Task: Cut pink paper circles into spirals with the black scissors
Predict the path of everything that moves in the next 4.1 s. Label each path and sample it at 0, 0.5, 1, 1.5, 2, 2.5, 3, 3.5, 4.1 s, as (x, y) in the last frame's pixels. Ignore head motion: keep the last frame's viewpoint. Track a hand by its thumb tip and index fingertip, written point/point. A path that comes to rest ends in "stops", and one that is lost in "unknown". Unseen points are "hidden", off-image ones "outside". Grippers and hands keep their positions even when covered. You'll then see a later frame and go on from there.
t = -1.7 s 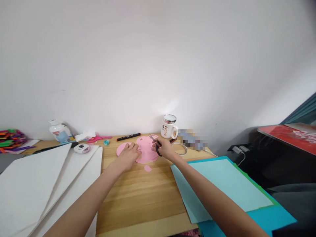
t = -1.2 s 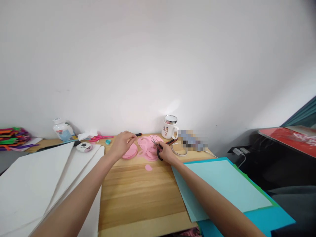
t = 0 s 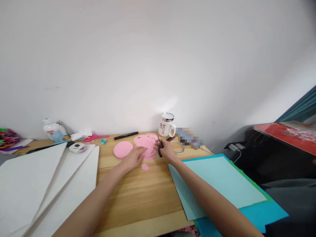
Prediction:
black-handled scissors: (159, 146) (156, 147) (153, 147) (148, 148) (149, 150) (146, 155) (139, 163) stops
pink paper circle: (123, 149) (123, 149) (120, 144) (116, 138) (129, 129) (124, 134) (119, 123) (121, 127) (118, 130)
left hand: (142, 156)/(149, 151) (125, 156)/(124, 155) unknown
right hand: (154, 148)/(155, 143) outside unknown

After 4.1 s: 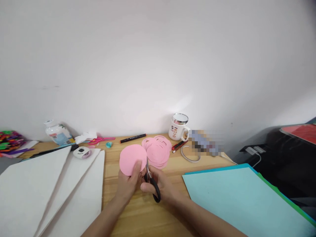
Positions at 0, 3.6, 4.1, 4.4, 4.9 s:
black-handled scissors: (152, 180) (137, 167) (140, 168) (143, 169) (157, 162)
pink paper circle: (133, 160) (126, 154) (128, 154) (130, 154) (134, 154)
left hand: (140, 161)/(139, 162) (132, 153)/(133, 155) unknown

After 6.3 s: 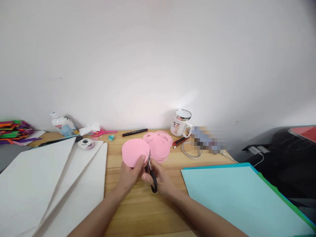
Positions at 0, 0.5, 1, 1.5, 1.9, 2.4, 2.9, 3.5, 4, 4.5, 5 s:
left hand: (143, 157)/(142, 158) (144, 157)/(143, 160) (145, 158)/(145, 161) (146, 157)/(143, 153) (146, 156)/(144, 152) (145, 157)/(143, 153) (146, 157)/(143, 157) (148, 159)/(145, 156) (148, 158)/(146, 160) (145, 156)/(141, 170) (148, 159)/(145, 157)
right hand: (143, 179)/(147, 172) (143, 175)/(146, 171) (141, 176)/(146, 172) (144, 174)/(149, 169) (142, 177)/(148, 168) (142, 176)/(148, 169) (143, 174)/(148, 168) (143, 175)/(149, 168) (144, 174)/(149, 169) (146, 172)/(148, 169) (144, 174)/(149, 168)

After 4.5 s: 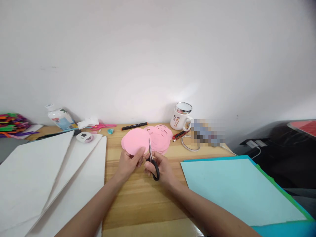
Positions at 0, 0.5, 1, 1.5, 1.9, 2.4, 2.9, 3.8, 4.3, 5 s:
left hand: (144, 149)/(140, 162) (147, 151)/(144, 150) (146, 150)/(141, 161) (144, 146)/(140, 163) (147, 150)/(141, 161) (147, 150)/(140, 163) (146, 150)/(139, 164) (146, 150)/(138, 164) stops

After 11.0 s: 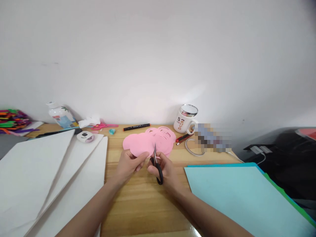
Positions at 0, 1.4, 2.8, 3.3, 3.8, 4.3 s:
right hand: (147, 169)/(152, 160) (147, 167)/(152, 162) (149, 165)/(153, 158) (147, 168)/(153, 157) (148, 166)/(153, 154) (149, 164)/(154, 154)

